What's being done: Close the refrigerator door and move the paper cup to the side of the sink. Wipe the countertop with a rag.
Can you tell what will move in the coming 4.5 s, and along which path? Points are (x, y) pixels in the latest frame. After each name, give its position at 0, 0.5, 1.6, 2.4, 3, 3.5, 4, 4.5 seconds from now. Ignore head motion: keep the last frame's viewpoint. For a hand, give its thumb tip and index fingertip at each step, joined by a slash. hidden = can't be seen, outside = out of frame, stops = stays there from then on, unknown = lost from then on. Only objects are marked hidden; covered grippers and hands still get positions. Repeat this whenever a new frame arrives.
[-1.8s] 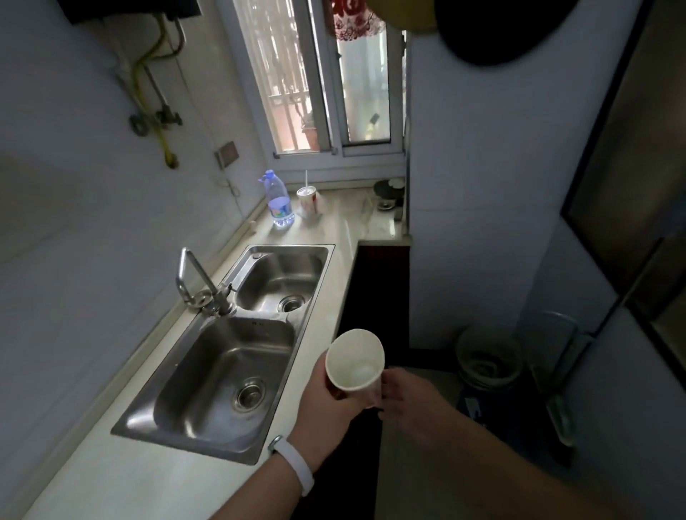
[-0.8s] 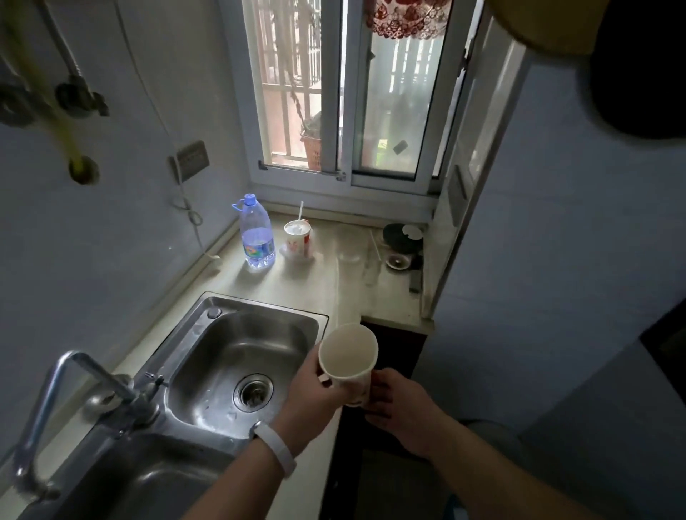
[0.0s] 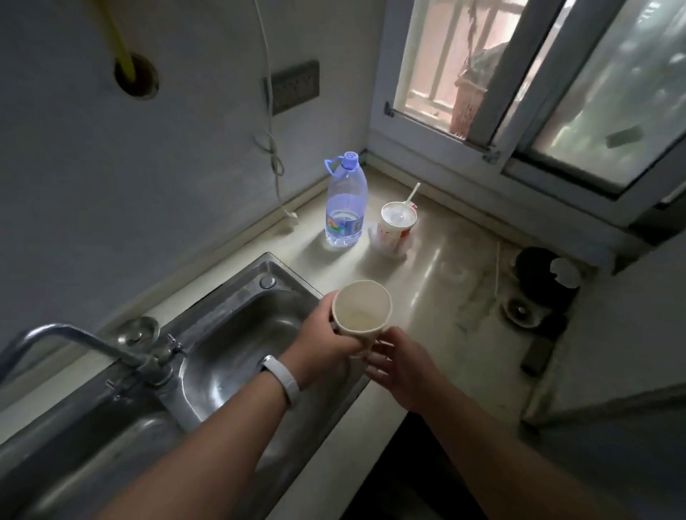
white paper cup with red print: (361, 313) (373, 257) (366, 264) (369, 263) (369, 263) hidden hidden hidden
left hand: (366, 347)/(355, 305) (391, 272)/(367, 244) (381, 283)/(353, 262) (269, 332)/(254, 313) outside outside unknown
right hand: (378, 337)/(366, 337) (388, 267)/(382, 273) (382, 273)/(378, 273) (323, 297)/(319, 290) outside outside unknown

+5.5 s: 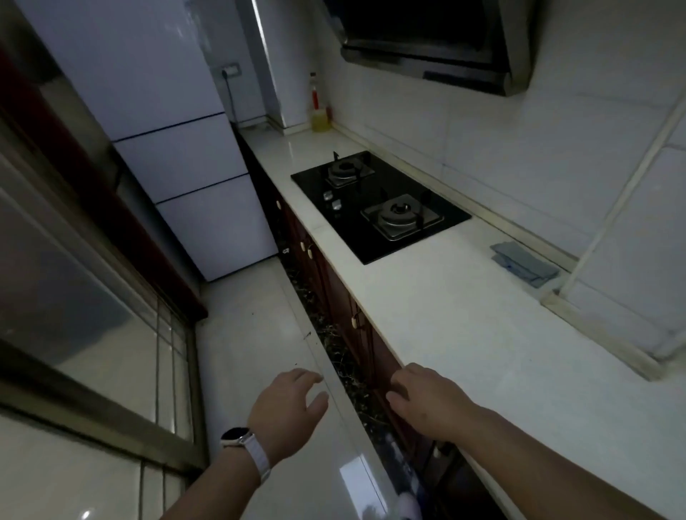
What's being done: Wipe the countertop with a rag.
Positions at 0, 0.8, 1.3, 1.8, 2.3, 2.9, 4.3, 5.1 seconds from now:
blue-gray folded rag: (524, 264) (524, 264) (524, 264) (520, 259) (522, 274) (496, 289) (444, 331) (534, 460)
left hand: (326, 389)/(322, 373) (431, 274)/(431, 273) (454, 242)/(461, 247) (498, 245)/(509, 239) (512, 261)/(527, 250) (484, 274)/(499, 266) (430, 314)/(445, 305) (529, 447)/(552, 434)
right hand: (385, 390)/(392, 382) (476, 283)/(481, 280) (487, 260)/(498, 261) (508, 248)/(520, 247) (517, 259)/(528, 251) (492, 277)/(504, 265) (439, 320)/(456, 309) (535, 477)/(547, 471)

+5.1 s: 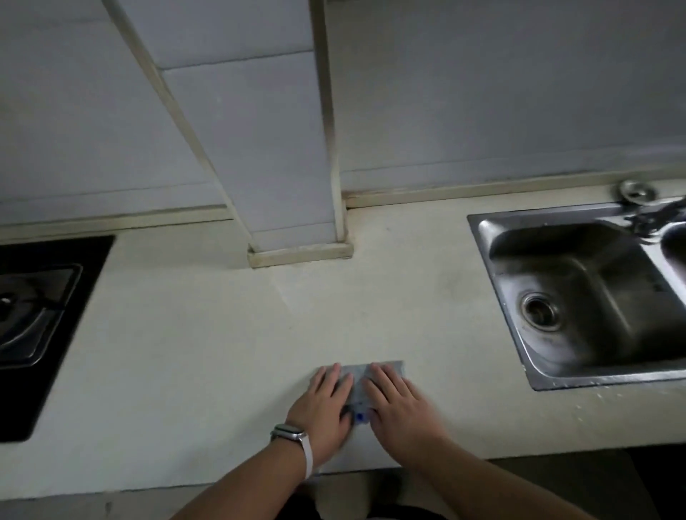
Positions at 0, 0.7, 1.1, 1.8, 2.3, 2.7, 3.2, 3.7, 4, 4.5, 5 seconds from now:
blue-gray folded rag: (359, 389) (470, 351) (467, 297) (413, 274) (319, 274) (258, 282) (232, 303) (231, 379) (258, 384) (319, 368) (308, 309)
left hand: (349, 406)/(350, 370) (456, 367)/(458, 332) (459, 319)/(453, 285) (403, 292)/(398, 262) (306, 288)/(313, 265) (248, 294)/(255, 272) (231, 319)/(235, 294) (230, 402)/(240, 382) (255, 404)/(265, 381) (316, 387)/(320, 354) (305, 328)/(305, 299)
right hand: (372, 421)/(370, 397) (475, 379)/(471, 352) (476, 321)/(469, 295) (419, 289)/(412, 261) (328, 289)/(324, 262) (270, 295)/(267, 267) (248, 321)/(244, 291) (246, 399)/(250, 360) (273, 403)/(278, 363) (328, 387)/(330, 350) (317, 328)/(315, 297)

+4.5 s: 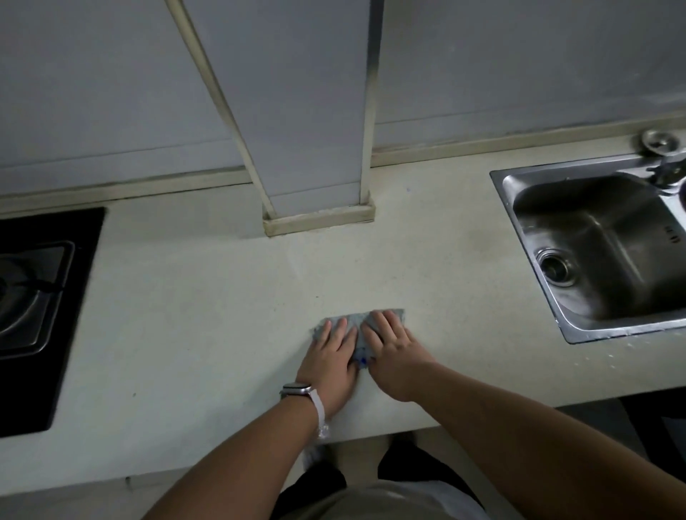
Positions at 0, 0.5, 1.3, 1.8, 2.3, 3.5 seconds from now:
blue-gray folded rag: (359, 337) (339, 280) (328, 267) (329, 346) (337, 351) (203, 212)
left hand: (353, 355)/(353, 322) (334, 296)/(330, 267) (323, 282)/(322, 258) (319, 373)/(319, 363) (310, 342)/(307, 334) (167, 202)/(173, 197)
right hand: (367, 354)/(364, 317) (347, 296)/(341, 265) (337, 283)/(331, 260) (337, 357)/(339, 335) (362, 334)/(360, 326) (226, 193)/(221, 196)

